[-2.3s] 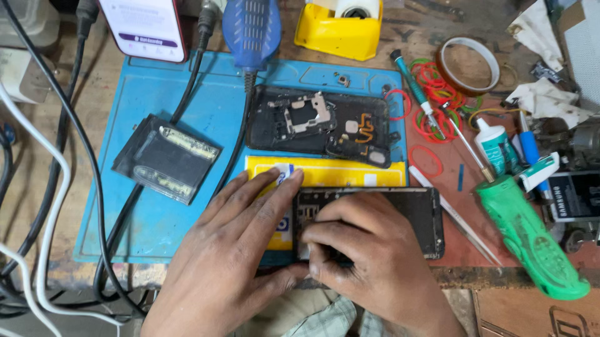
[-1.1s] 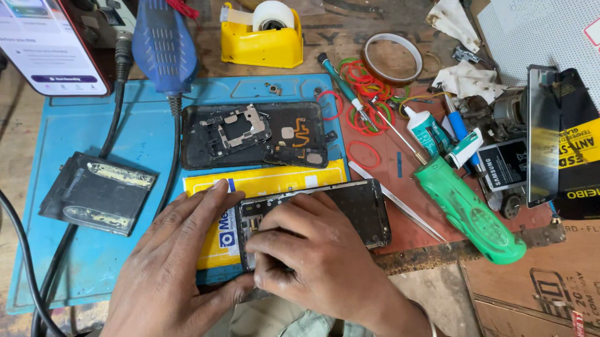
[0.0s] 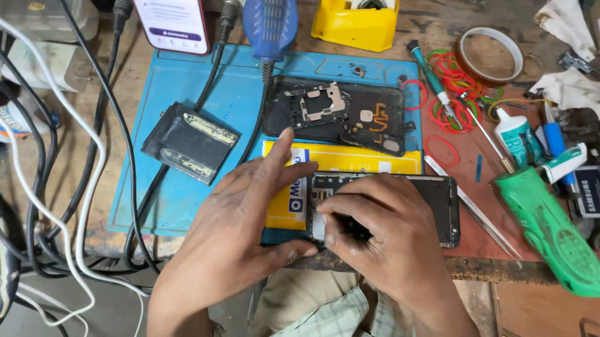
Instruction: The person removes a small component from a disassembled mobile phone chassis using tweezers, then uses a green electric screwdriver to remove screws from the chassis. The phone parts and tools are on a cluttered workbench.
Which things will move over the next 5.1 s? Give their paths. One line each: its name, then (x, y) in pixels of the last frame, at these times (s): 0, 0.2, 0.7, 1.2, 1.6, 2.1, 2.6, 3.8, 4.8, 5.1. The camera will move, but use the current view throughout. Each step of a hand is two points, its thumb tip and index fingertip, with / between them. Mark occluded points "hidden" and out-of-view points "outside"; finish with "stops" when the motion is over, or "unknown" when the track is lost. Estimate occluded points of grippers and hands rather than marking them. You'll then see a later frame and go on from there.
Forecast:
black phone chassis with dotted panel: (382, 211) (378, 211) (367, 207) (361, 207) (360, 206) (358, 208) (356, 209) (348, 211) stops
left hand: (309, 256)/(282, 129) (307, 254)/(275, 124) (296, 248)/(289, 184) (308, 257)/(284, 239) (310, 258)/(288, 241) (310, 257)/(287, 239) (323, 255)/(294, 232) (324, 256)/(310, 234) (327, 257)/(310, 233) (327, 259)/(312, 234)
right hand: (329, 225)/(328, 208) (323, 228)/(322, 211) (320, 227)/(315, 207) (317, 226)/(311, 205) (311, 236)/(303, 215) (309, 237)/(300, 218) (316, 215)/(311, 191) (312, 188)/(310, 173) (298, 211)/(291, 189) (306, 218)/(299, 200)

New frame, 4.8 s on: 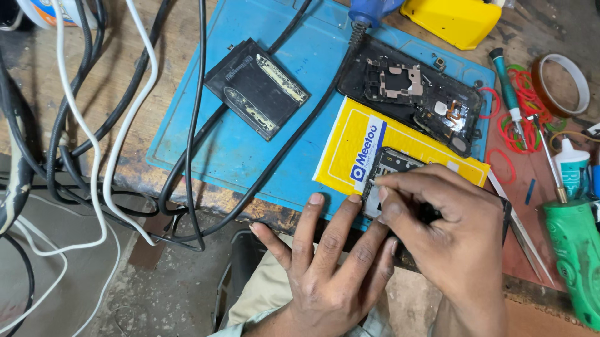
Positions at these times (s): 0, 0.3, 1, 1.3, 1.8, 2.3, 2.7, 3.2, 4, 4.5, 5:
left hand: (390, 245)/(379, 217) (389, 247)/(381, 219) (389, 246)/(378, 220) (388, 246)/(379, 220) (389, 248)/(380, 222) (389, 248)/(381, 222) (393, 252)/(386, 227) (389, 251)/(380, 226) stops
right hand: (381, 192)/(381, 168) (382, 201)/(381, 181) (391, 198)/(392, 180) (393, 195)/(392, 177) (395, 193)/(396, 176) (392, 191)/(391, 175) (393, 198)/(392, 182) (383, 216)/(380, 193) (385, 214)/(384, 190) (389, 204)/(390, 183) (390, 200)/(392, 181)

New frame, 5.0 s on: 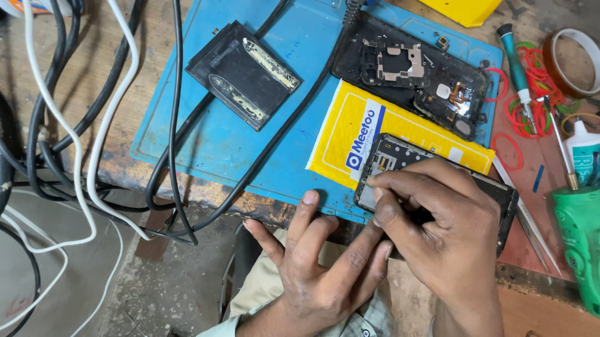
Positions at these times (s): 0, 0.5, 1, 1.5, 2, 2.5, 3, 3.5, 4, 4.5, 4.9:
right hand: (384, 193)/(386, 172) (384, 199)/(384, 177) (373, 200)/(371, 175) (369, 212)/(370, 192) (366, 218)/(366, 197) (371, 217)/(369, 192) (373, 214)/(372, 191) (374, 216)/(373, 194) (372, 217)/(371, 197) (371, 210)/(369, 190) (386, 183)/(388, 165)

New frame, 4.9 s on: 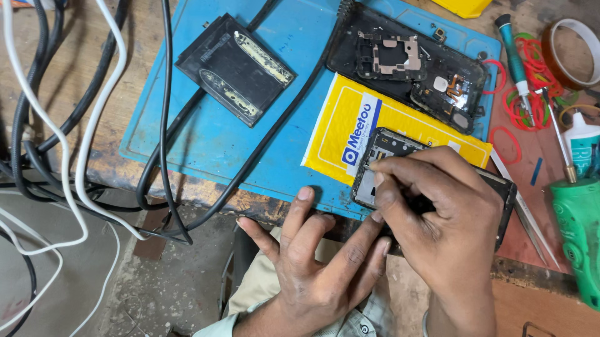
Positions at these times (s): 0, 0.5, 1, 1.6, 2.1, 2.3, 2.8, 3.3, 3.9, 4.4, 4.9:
small thin metal blade: (368, 168) (368, 163) hidden hidden hidden hidden hidden hidden hidden (368, 153) (430, 162)
right hand: (385, 178)/(387, 159) (385, 177)/(385, 160) (374, 194)/(370, 172) (373, 192)/(372, 170) (374, 190)/(373, 167) (379, 178)/(384, 160) (372, 194)/(368, 171) (369, 200)/(366, 173) (369, 205)/(366, 179) (384, 168)/(387, 149) (374, 207)/(371, 186)

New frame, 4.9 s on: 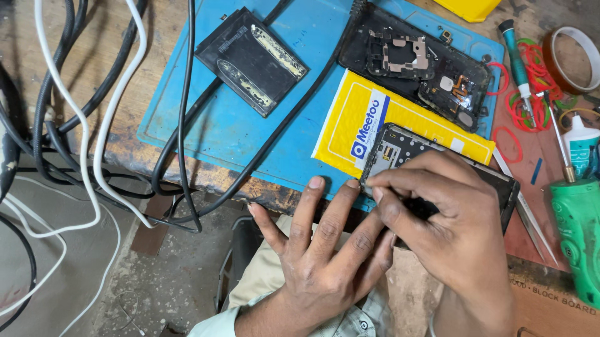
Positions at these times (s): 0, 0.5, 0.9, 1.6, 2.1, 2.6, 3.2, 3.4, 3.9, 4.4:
black phone chassis with dotted panel: (439, 186) (440, 187) (450, 187) (466, 203) (485, 245) (479, 257) (551, 317) (471, 311) (446, 253) (281, 230)
small silver blister pack: hidden hidden hidden hidden (589, 252) (574, 257) (532, 198) (438, 144) (438, 144) (348, 161)
small thin metal blade: (434, 154) (491, 163) (501, 175) hidden hidden hidden hidden hidden outside hidden
left hand: (388, 237)/(381, 207) (388, 242)/(379, 214) (405, 251)/(398, 208) (403, 249)/(379, 201) (442, 315)/(366, 216) outside/(402, 194) outside/(475, 269) (454, 307)/(494, 251) (407, 242)/(475, 250) (210, 248)/(315, 199)
right hand: (381, 196)/(378, 176) (501, 184)/(507, 179) (511, 202)/(521, 193) outside/(592, 259) outside outside/(596, 316) outside (560, 200)/(571, 190) outside (355, 199)/(375, 155)

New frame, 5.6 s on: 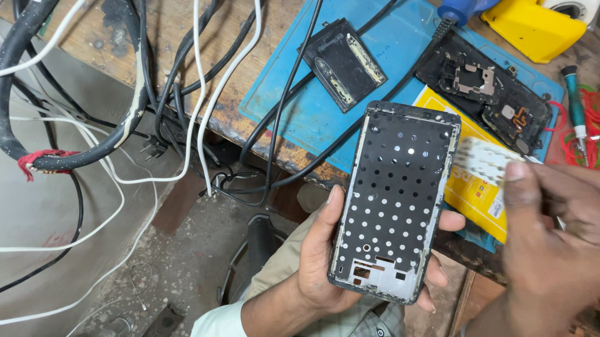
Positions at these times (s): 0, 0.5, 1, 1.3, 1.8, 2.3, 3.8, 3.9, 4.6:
black phone chassis with dotted panel: (395, 202) (403, 193) (454, 157) (457, 150) (443, 152) stops
green electric screwdriver: outside outside outside outside outside (583, 295) (485, 287) (472, 287) (467, 287)
small silver blister pack: (487, 161) (577, 181) outside stops
left hand: (331, 184)/(424, 183) (362, 181)/(445, 180) (556, 196)/(507, 126) (581, 195)/(489, 87) (525, 198)/(469, 100) (534, 308)/(514, 257) (471, 275)/(466, 277) (459, 277)/(456, 278) (456, 272)/(453, 278)
right hand: (519, 173)/(522, 168) outside outside outside outside (531, 325)/(543, 298) (523, 247)/(547, 240) (521, 251)/(543, 240) (525, 254)/(550, 240)

